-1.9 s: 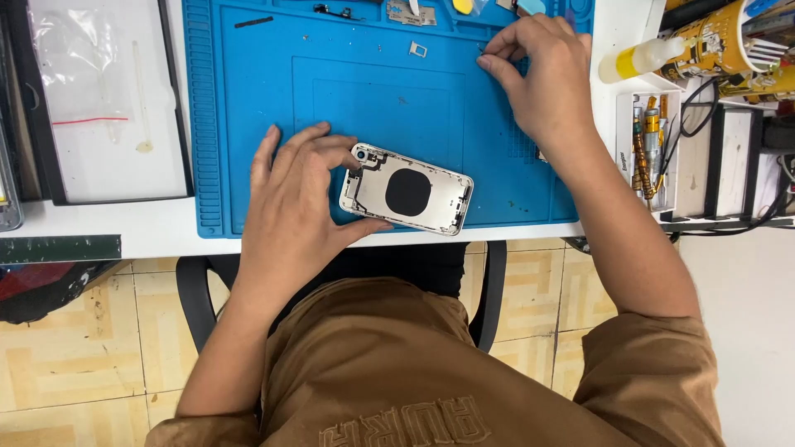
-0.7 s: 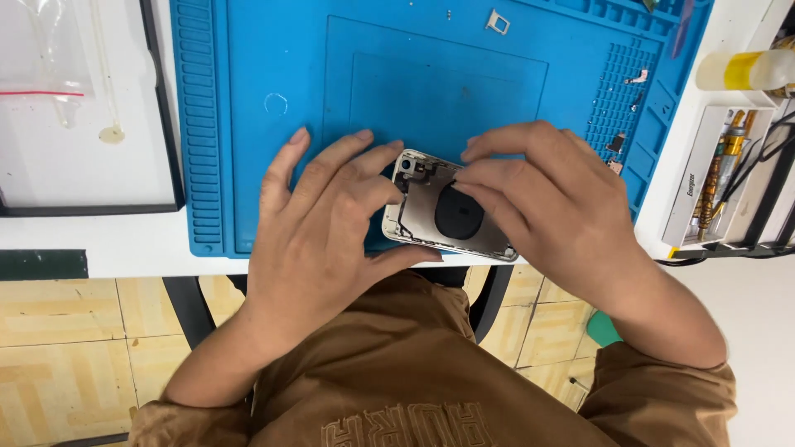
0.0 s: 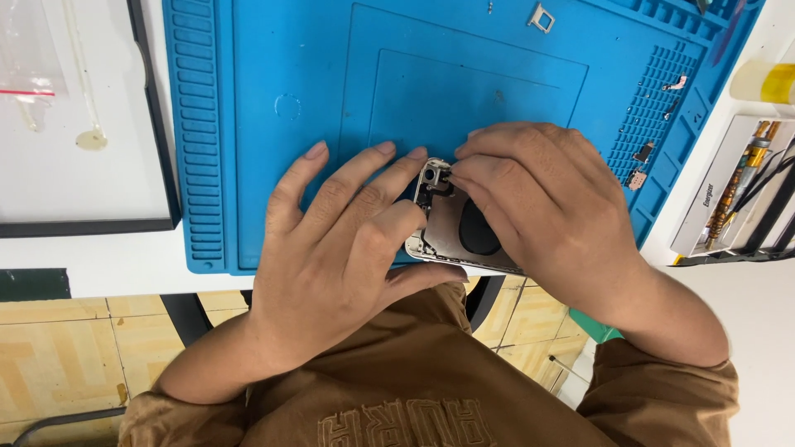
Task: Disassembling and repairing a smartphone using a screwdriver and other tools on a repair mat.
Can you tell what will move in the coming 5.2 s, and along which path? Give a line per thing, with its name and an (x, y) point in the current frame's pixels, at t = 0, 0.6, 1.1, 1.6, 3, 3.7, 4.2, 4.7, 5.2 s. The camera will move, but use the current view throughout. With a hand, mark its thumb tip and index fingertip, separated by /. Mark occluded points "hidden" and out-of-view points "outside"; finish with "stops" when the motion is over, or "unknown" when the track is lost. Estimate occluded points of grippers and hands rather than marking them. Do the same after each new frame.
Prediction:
white smartphone rear housing: (470, 220) (469, 227) (471, 231) (476, 226) (502, 242) (583, 307) (488, 274) (488, 262) (489, 259)
left hand: (477, 278)/(409, 221) (477, 285)/(409, 220) (477, 285)/(411, 222) (478, 281)/(410, 218) (485, 287)/(420, 221) (573, 331)/(531, 289) (499, 313)/(470, 247) (517, 273)/(520, 188) (522, 256)/(530, 181)
right hand: (465, 167)/(460, 170) (457, 172)/(458, 175) (458, 175)/(458, 178) (467, 172)/(463, 168) (537, 304)/(560, 238) (577, 384)/(623, 301) outside outside outside

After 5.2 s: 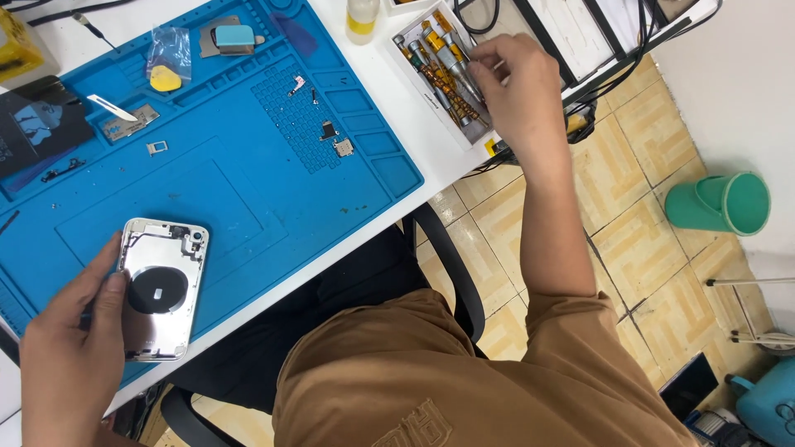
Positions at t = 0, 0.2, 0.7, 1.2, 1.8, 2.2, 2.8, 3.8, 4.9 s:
white smartphone rear housing: (159, 289) (161, 282) (125, 284) (129, 283) (40, 349) (40, 349) (40, 349) (40, 349) (95, 289)
silver and yellow precision screwdriver: (451, 62) (445, 59) (486, 3) (219, 53) (300, 98) (386, 256) (406, 286) (406, 268) (334, 158)
left hand: (119, 282)/(112, 241) (118, 276)/(112, 235) (170, 316)/(72, 248) (160, 317)/(91, 246) (125, 345)/(42, 323) (157, 420)/(94, 413) (131, 440)/(120, 432) (125, 434)/(109, 426) (141, 302)/(84, 285)
right hand: (473, 69)/(470, 57) (451, 75)/(450, 62) (468, 26)/(463, 21) (153, 56)/(131, 47) (190, 155)/(206, 61) (286, 336)/(372, 256) (283, 376)/(410, 278) (299, 349)/(402, 261) (238, 182)/(308, 125)

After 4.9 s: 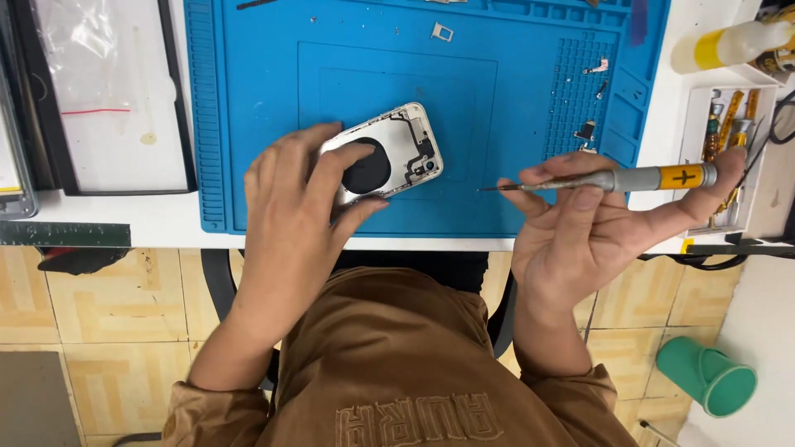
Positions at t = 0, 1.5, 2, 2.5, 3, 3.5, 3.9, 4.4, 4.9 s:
white smartphone rear housing: (370, 164) (376, 129) (376, 151) (376, 160) stops
silver and yellow precision screwdriver: (617, 180) (548, 144) (546, 155) (545, 162) (537, 169) (524, 150) (532, 153) (539, 158) (534, 174)
left hand: (384, 200)/(364, 152) (401, 126)/(413, 150) (432, 146)/(424, 155) (430, 154)/(431, 169) stops
right hand: (601, 169)/(730, 170) (519, 155)/(621, 129) (524, 163)/(616, 135) (522, 176)/(615, 147) (514, 180)/(564, 153) (504, 163)/(558, 133) (515, 162)/(544, 136) (512, 166)/(518, 150) (496, 175)/(486, 167)

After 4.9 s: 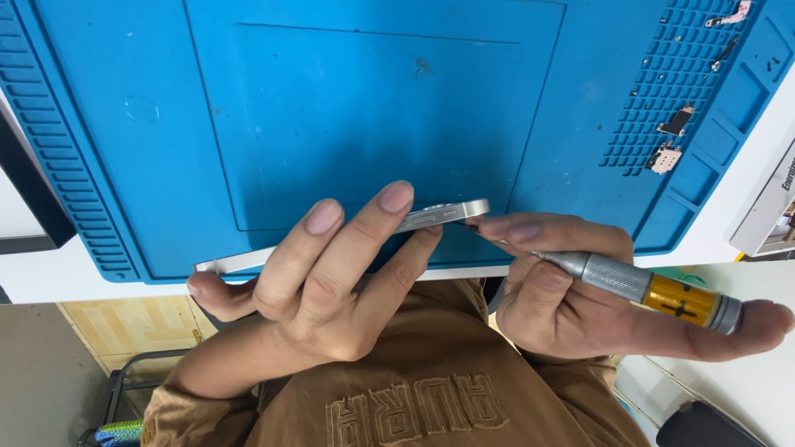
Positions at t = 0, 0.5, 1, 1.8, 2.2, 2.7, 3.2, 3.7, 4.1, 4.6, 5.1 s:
silver and yellow precision screwdriver: (611, 276) (593, 293) (590, 294) (591, 295) (591, 295) (605, 293) (615, 288) (625, 291) (628, 295) (623, 290) (625, 289)
left hand: (437, 216)/(433, 231) (429, 220)/(432, 223) (430, 214)/(431, 222) (431, 210)/(428, 226) (435, 210)/(429, 223) (439, 214)/(433, 227) (453, 232)/(417, 246) (459, 252)/(425, 246) (459, 257)/(429, 244) (450, 252)/(427, 241) (457, 263)/(434, 236)
right hand: (544, 264)/(527, 232) (514, 271)/(518, 240) (512, 272)/(519, 239) (515, 274)/(514, 243) (512, 273)/(511, 242) (523, 276)/(532, 243) (532, 274)/(536, 241) (550, 278)/(543, 237) (550, 284)/(541, 238) (551, 281)/(539, 233) (557, 287)/(543, 236)

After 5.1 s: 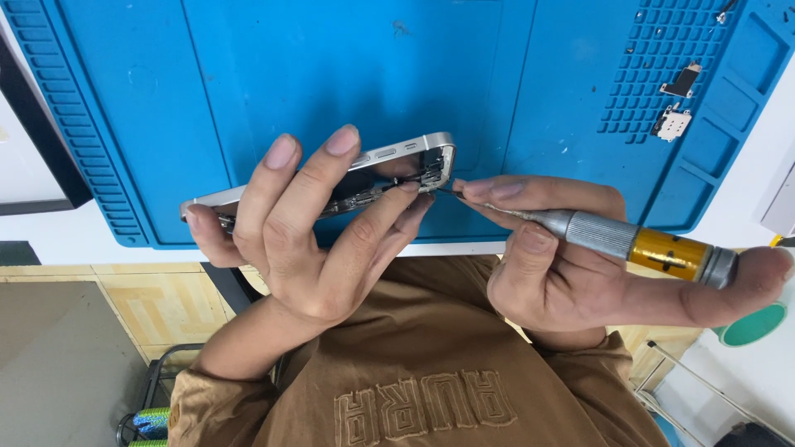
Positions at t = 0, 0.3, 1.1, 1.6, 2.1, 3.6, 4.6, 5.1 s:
white smartphone rear housing: (320, 186) (323, 191) (327, 196) (323, 197) (318, 192) (322, 193) (322, 206) (326, 208)
silver and yellow precision screwdriver: (596, 232) (596, 233) (612, 235) (611, 234) (605, 236) (610, 229) (581, 191) (583, 217)
left hand: (423, 209)/(408, 191) (419, 214)/(408, 202) (417, 198)/(415, 201) (419, 196)/(409, 204) (427, 194)/(403, 207) (431, 204)/(411, 209) (399, 189)/(413, 195) (409, 185)/(411, 188)
right hand: (524, 231)/(516, 186) (525, 231)/(510, 187) (535, 232)/(526, 189) (505, 221)/(541, 175) (541, 221)/(645, 185) (556, 230)/(743, 253) (525, 209)/(645, 212) (526, 226)/(633, 231)

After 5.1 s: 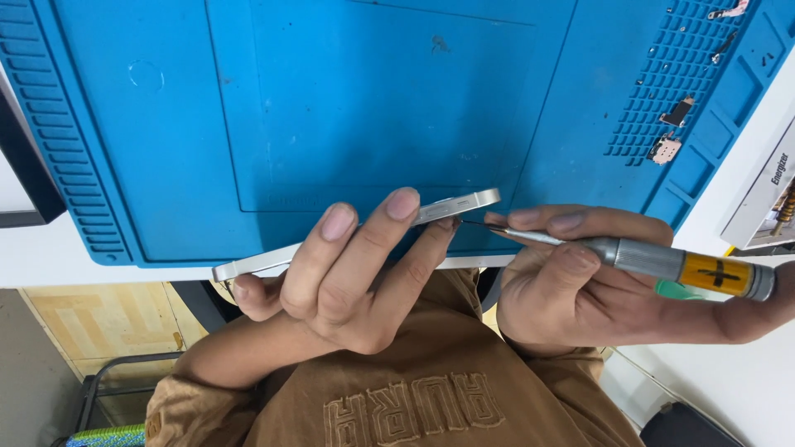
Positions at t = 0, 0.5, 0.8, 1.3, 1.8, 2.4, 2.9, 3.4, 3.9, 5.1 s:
silver and yellow precision screwdriver: (640, 257) (621, 258) (616, 258) (612, 259) (608, 262) (605, 272) (619, 276) (626, 277) (627, 278) (647, 258)
left hand: (452, 214)/(446, 214) (456, 214)/(446, 207) (452, 214)/(449, 206) (449, 212)/(446, 209) (448, 213)/(445, 210) (451, 217)/(449, 213) (456, 211)/(448, 211) (466, 212)/(456, 216) (458, 219)/(458, 215) (491, 266)/(458, 250)
right hand: (581, 263)/(690, 274) (570, 252)/(565, 229) (562, 253)/(559, 229) (553, 252)/(549, 227) (556, 251)/(548, 229) (550, 257)/(549, 233) (566, 265)/(560, 237) (564, 266)/(561, 235) (577, 271)/(564, 238) (613, 254)/outside

